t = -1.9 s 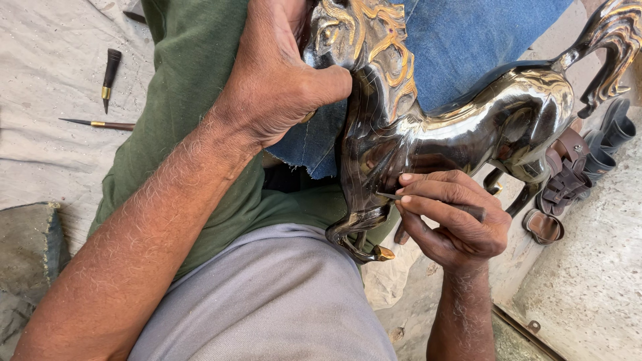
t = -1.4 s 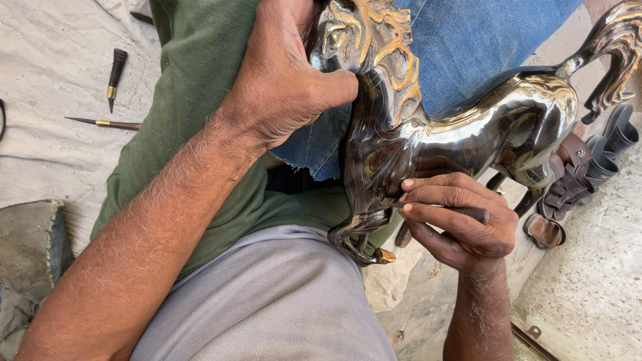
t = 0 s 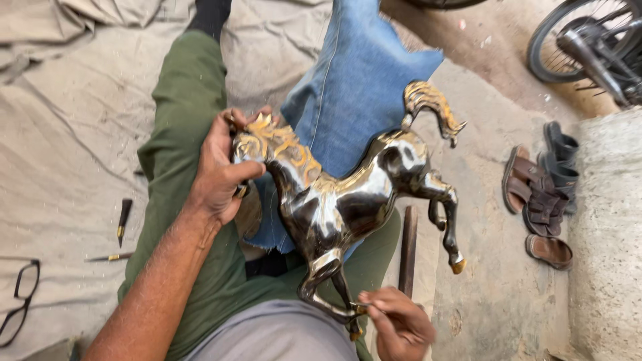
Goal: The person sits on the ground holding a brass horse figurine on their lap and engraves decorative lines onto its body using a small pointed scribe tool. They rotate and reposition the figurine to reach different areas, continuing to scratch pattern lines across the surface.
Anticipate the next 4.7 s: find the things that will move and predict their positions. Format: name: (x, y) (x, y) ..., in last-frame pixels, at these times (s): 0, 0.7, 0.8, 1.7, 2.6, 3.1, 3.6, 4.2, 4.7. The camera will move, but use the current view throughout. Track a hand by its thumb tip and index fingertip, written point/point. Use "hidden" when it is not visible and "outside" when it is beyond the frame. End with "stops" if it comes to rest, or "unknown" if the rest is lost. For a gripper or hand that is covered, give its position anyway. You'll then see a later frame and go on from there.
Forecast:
dark brass horse figurine: (346, 201) (353, 200) (353, 200) (324, 200) (332, 200) (329, 203) (318, 202) (387, 204) (440, 10)
pointed scribe tool with dark handle: (373, 310) (378, 316) (393, 315) (441, 246) (435, 247) (431, 247) (427, 236) (467, 256) (436, 123)
left hand: (259, 172)/(246, 123) (263, 165)/(246, 118) (263, 165)/(247, 118) (253, 158)/(225, 112) (198, 274)/(124, 265) (187, 262)/(100, 239) (165, 161)/(81, 87) (318, 177)/(349, 93) unknown
right hand: (378, 308)/(384, 304) (380, 301)/(382, 297) (393, 301)/(392, 298) (424, 222)/(438, 238) (419, 225)/(431, 239) (415, 225)/(424, 243) (412, 215)/(423, 215) (461, 227)/(455, 230) (433, 90)/(412, 85)

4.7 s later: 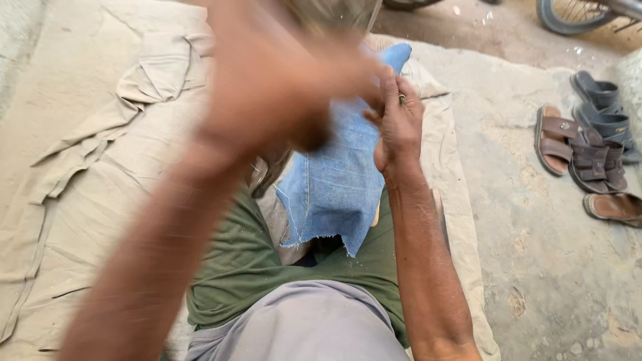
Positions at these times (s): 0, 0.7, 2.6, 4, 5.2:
dark brass horse figurine: (336, 15) (326, 155) (294, 177) (295, 190) (323, 154)
pointed scribe tool with dark handle: (401, 98) hidden (408, 276) (379, 256) (422, 103)
left hand: (350, 91)/outside (423, 270)/(458, 248) (234, 98)/(235, 91) (236, 158)/(223, 164) (298, 239)/(305, 227)
right hand: (385, 72)/(374, 75) (388, 141)/(373, 145) (388, 255)/(396, 263) (360, 241)/(360, 244) (389, 80)/(382, 69)

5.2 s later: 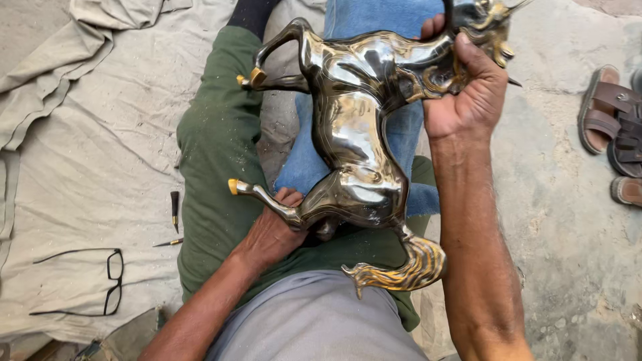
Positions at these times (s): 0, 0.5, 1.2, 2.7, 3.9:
dark brass horse figurine: (351, 130) (283, 177) (185, 156) (343, 155) (340, 151)
pointed scribe tool with dark handle: (505, 77) (350, 141) (430, 181) (413, 230) (397, 148)
left hand: (310, 226)/(320, 214) (240, 137)/(286, 126) (164, 140)/(225, 84) (320, 105)/(327, 117) (317, 106)/(333, 109)
right hand: (464, 36)/(456, 16) (252, 90)/(308, 89) (437, 178)/(438, 164) (405, 236)/(411, 228) (384, 150)/(395, 142)

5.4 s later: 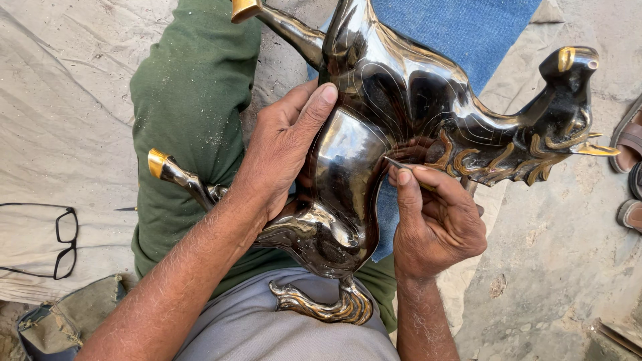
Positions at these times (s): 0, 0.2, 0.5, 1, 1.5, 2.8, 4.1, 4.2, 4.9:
dark brass horse figurine: (349, 155) (350, 156) (349, 156) (350, 157) (352, 152) (355, 154) (360, 166) stops
pointed scribe tool with dark handle: (421, 175) (417, 178) (414, 187) (417, 189) (430, 149) (427, 163) (409, 174) (407, 170) (408, 165)
left hand: (328, 92)/(345, 82) (327, 95)/(342, 83) (326, 94)/(344, 81) (327, 93)/(344, 82) (334, 92)/(352, 86) (338, 94)/(350, 81) (327, 132)/(322, 103) stops
right hand: (408, 174)/(420, 165) (408, 176)/(418, 169) (402, 183)/(413, 181) (403, 186)/(418, 185) (408, 144)/(422, 140) (402, 163)/(415, 155) (388, 160)/(402, 155) (385, 155)/(399, 149) (386, 158)/(398, 147)

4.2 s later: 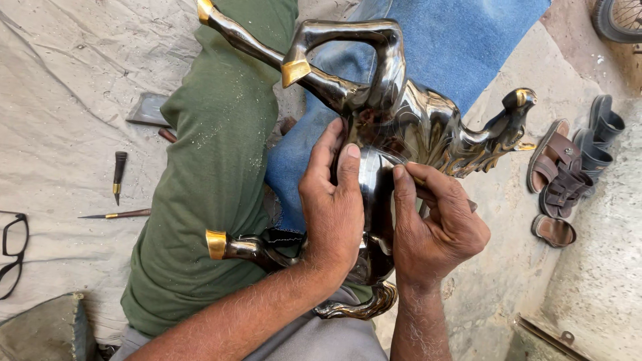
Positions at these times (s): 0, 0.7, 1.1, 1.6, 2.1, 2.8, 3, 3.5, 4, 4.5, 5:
pointed scribe tool with dark handle: (421, 183) (422, 179) (421, 192) (425, 211) (429, 197) (418, 212) (415, 218) (435, 223) (414, 228) stops
left hand: (352, 150)/(342, 123) (355, 150)/(345, 123) (354, 150)/(345, 121) (351, 151)/(341, 122) (344, 151)/(334, 124) (346, 153)/(334, 121) (347, 150)/(335, 121) (349, 150)/(336, 120) (364, 145)/(355, 117) (361, 150)/(349, 119) (363, 150)/(349, 120)
right hand: (402, 170)/(415, 166) (403, 172)/(415, 164) (398, 186)/(409, 184) (420, 204)/(433, 203) (413, 184)/(426, 178) (403, 202)/(412, 201) (397, 206)/(412, 204) (427, 219)/(437, 216) (403, 223)/(414, 218) stops

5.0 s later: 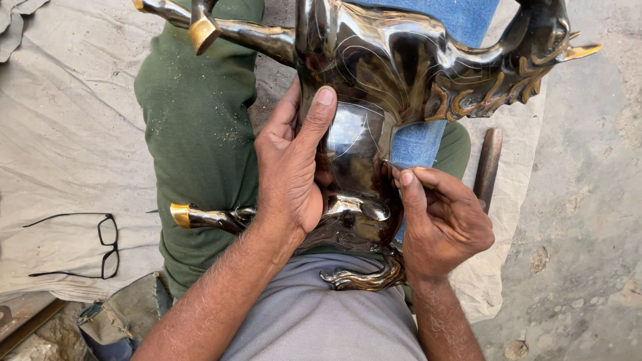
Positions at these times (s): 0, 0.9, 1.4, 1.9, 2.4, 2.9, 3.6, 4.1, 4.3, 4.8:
dark brass horse figurine: (356, 138) (362, 134) (362, 123) (363, 123) (363, 128) (362, 128) (361, 129) (361, 128) stops
pointed scribe tool with dark handle: (423, 183) (412, 209) (404, 155) (401, 150) (405, 169) (422, 183) (414, 124) (409, 120) (410, 120) (405, 117)
left hand: (325, 96)/(323, 68) (335, 97)/(324, 69) (338, 90)/(332, 55) (340, 85)/(336, 54) (338, 89)/(337, 58) (335, 92)/(331, 58) (333, 90)/(328, 64) (340, 90)/(326, 67) (341, 90)/(329, 65) (337, 88)/(330, 57)
right hand: (410, 175)/(421, 169) (392, 201)/(400, 202) (373, 156)/(379, 147) (372, 151)/(376, 143) (370, 171)/(373, 165) (387, 178)/(397, 178) (392, 118)/(407, 107) (385, 108)/(397, 100) (387, 109)/(398, 99) (378, 114)/(388, 105)

